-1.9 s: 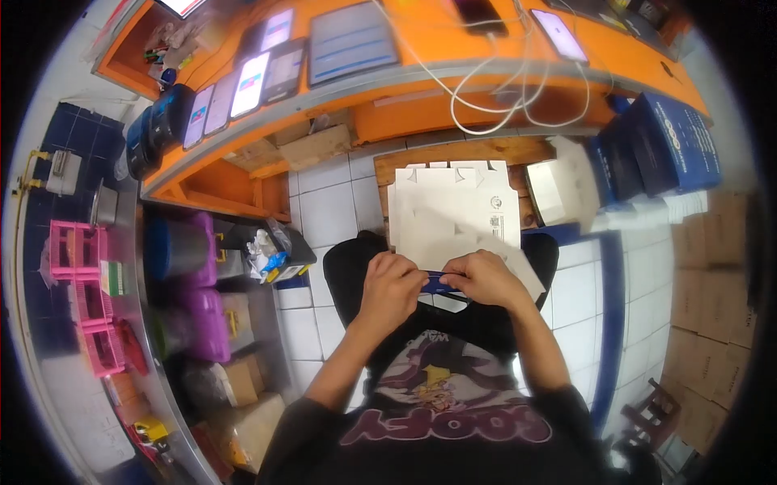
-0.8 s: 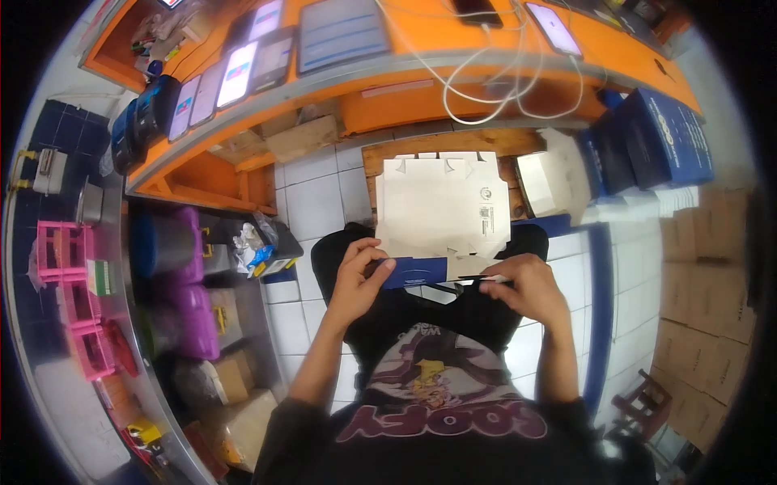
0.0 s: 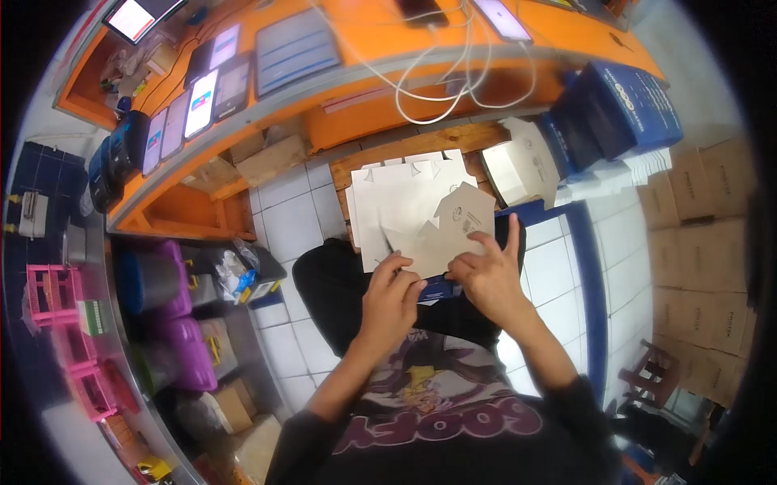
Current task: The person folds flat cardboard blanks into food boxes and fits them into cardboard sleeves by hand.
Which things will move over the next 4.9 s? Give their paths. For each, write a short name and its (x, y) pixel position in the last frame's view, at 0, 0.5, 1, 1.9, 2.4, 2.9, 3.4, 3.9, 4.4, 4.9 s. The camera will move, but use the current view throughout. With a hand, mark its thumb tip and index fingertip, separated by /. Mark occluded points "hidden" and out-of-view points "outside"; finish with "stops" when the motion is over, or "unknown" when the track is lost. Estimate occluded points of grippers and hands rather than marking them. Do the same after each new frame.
blue and orange cardboard food box: (443, 246) (394, 225) (382, 240) (393, 253) (382, 251) (392, 236) (434, 219) (425, 286) (422, 250) (528, 153)
left hand: (420, 284)/(417, 281) (391, 276)/(386, 273) (424, 294)/(411, 282) (378, 271)/(385, 272) (404, 289)/(391, 251) (393, 274)/(384, 244) (379, 285)/(365, 268) (392, 281)/(388, 269) (358, 258)/(365, 258) (388, 277)/(384, 270)
right hand: (454, 278)/(459, 273) (449, 254)/(495, 212) (446, 255)/(446, 249) (450, 255)/(465, 258) (414, 239)/(406, 235) (412, 237)/(396, 245) (395, 284)/(392, 268) (393, 308)/(387, 281) (444, 296)/(433, 284) (503, 178)/(505, 174)

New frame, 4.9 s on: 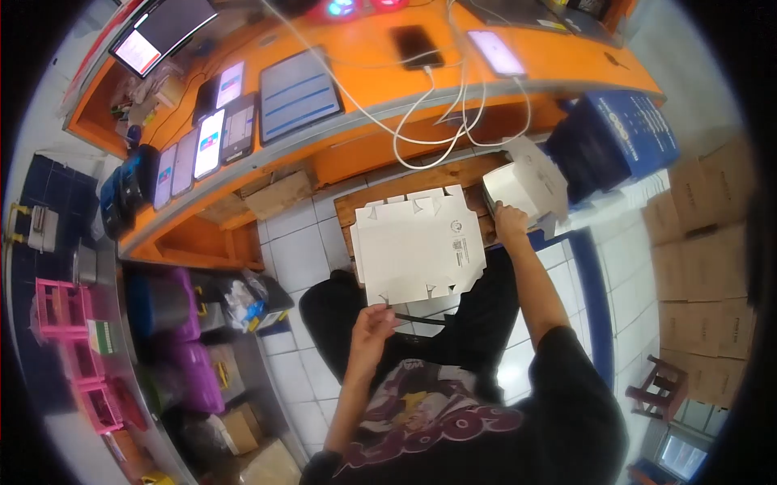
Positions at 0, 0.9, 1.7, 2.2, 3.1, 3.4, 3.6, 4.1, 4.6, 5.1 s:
blue and orange cardboard food box: (419, 249) (408, 252) (367, 283) (378, 282) (307, 361) (296, 387) (285, 411) (292, 430) (304, 334) (299, 314)
left hand: (389, 315)/(386, 307) (359, 318)/(357, 313) (355, 328)/(353, 321) (361, 323)/(359, 316) (356, 313)/(345, 300) (344, 309)/(334, 305) (351, 322)/(337, 319) (383, 348)/(375, 342) (351, 321)/(346, 317) (380, 318)/(372, 314)
right hand: (501, 213)/(503, 209) (415, 301)/(407, 278) (420, 298)/(420, 287) (422, 285)/(423, 280) (418, 291)/(416, 284) (411, 289)/(410, 286) (404, 306)/(405, 301) (401, 329)/(400, 324) (432, 305)/(433, 300) (426, 302)/(422, 283)

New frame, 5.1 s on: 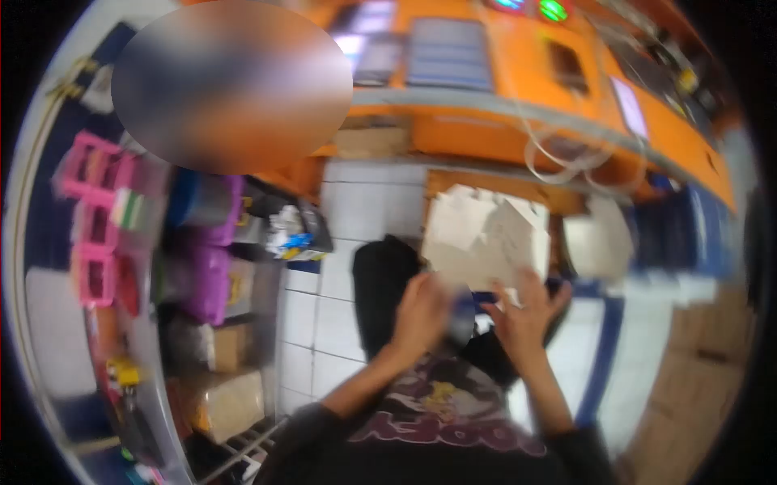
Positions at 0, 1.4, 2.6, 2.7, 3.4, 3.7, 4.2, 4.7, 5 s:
blue and orange cardboard food box: (483, 264) (470, 306) (497, 291) (499, 288) (516, 295) (498, 309) (506, 299) (454, 282) (458, 287)
left hand: (453, 298)/(447, 291) (422, 302)/(449, 303) (451, 306)/(464, 286) (463, 311)/(462, 274) (462, 309)/(460, 293) (459, 300)/(457, 287) (465, 298)/(456, 286) (411, 258)/(408, 257) (417, 265)/(413, 265)
right hand: (500, 300)/(507, 281) (499, 292)/(500, 280) (482, 290)/(468, 285) (473, 293)/(461, 285) (436, 298)/(437, 279) (441, 302)/(441, 284) (475, 327)/(472, 311) (666, 302)/(681, 299) (669, 295)/(680, 295)

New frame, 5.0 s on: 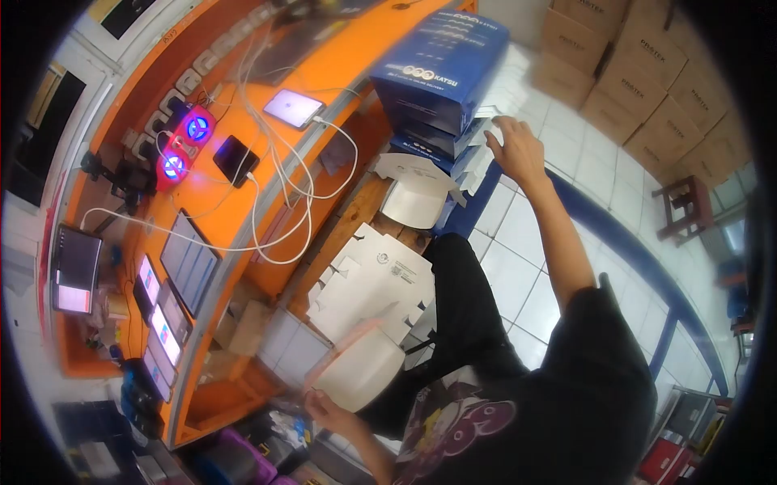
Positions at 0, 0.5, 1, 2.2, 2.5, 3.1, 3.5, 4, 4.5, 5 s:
blue and orange cardboard food box: (358, 366) (361, 367) (372, 368) (374, 355) (404, 345) (420, 168) (406, 186) stops
blue and orange cardboard food box: (373, 285) (373, 285) (373, 285) (373, 285) (373, 285) (373, 285) (373, 285) (370, 293) (373, 329) (387, 337)
left hand: (315, 393)/(318, 392) (318, 392)/(321, 391) (327, 392)/(328, 390) (333, 380)/(335, 375) (357, 361)/(357, 355) (364, 364)/(369, 356) (367, 370)/(373, 365) (354, 383)/(349, 377) (344, 371)/(338, 372) (362, 375)/(355, 374)
right hand: (487, 139)/(495, 122) (490, 120)/(503, 110) (495, 105)/(507, 99) (519, 123)/(520, 123) (425, 320)/(417, 301) (429, 192)/(438, 196) (402, 253)/(421, 251) (382, 324)/(384, 320) (369, 353)/(376, 347) (374, 366)/(382, 361)

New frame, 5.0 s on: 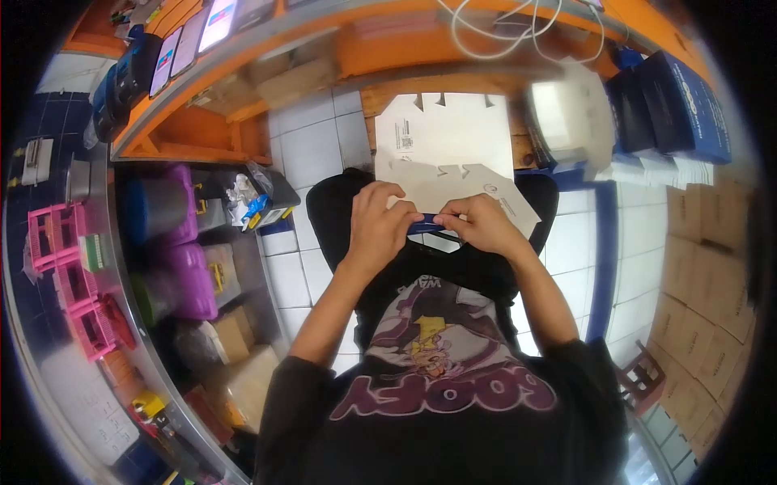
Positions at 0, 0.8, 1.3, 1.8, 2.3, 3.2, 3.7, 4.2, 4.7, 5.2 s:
blue and orange cardboard food box: (452, 201) (470, 185) (426, 171) (448, 169) (452, 180) (430, 180) (472, 178) (463, 173) (508, 208) (485, 212)
left hand: (417, 215)/(412, 209) (431, 221)/(425, 216) (417, 220)/(413, 217) (410, 205)/(387, 178) (372, 172)/(396, 163) (439, 234)/(431, 187) (421, 229)/(430, 205) (433, 207)/(424, 167) (427, 225)/(429, 205) (429, 200)/(426, 191)
right hand: (438, 219)/(445, 221) (480, 214)/(485, 212) (461, 203)/(467, 176) (504, 189)/(523, 172) (488, 184)/(469, 180) (468, 178)/(454, 171) (486, 158)/(456, 153) (449, 182)/(430, 182) (426, 223)/(433, 205) (419, 239)/(425, 216)

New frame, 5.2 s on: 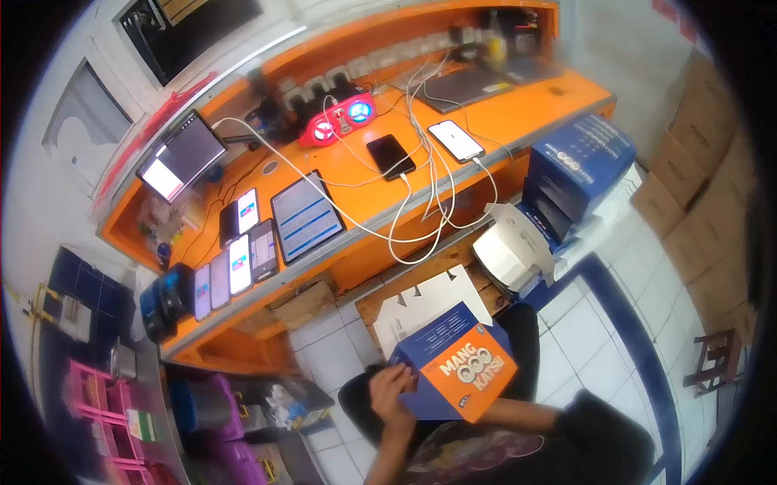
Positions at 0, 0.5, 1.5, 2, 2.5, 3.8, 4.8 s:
blue and orange cardboard food box: (458, 366) (415, 368) (513, 246) stops
stack of flat cardboard blanks: (425, 306) (425, 306) (425, 306) (425, 306) (425, 306) (416, 332) (414, 334)
left hand: (412, 375)/(405, 371) (370, 376)/(376, 372) (407, 389)/(411, 385) (390, 398)/(393, 392) outside/(360, 471) (373, 359)/(366, 362) (364, 364)/(360, 364)
right hand: (415, 401)/(414, 386) (458, 361)/(467, 336) (447, 375)/(440, 349) (441, 357)/(441, 352) (458, 347)/(460, 320) (466, 336)/(469, 327) (463, 344)/(457, 331)

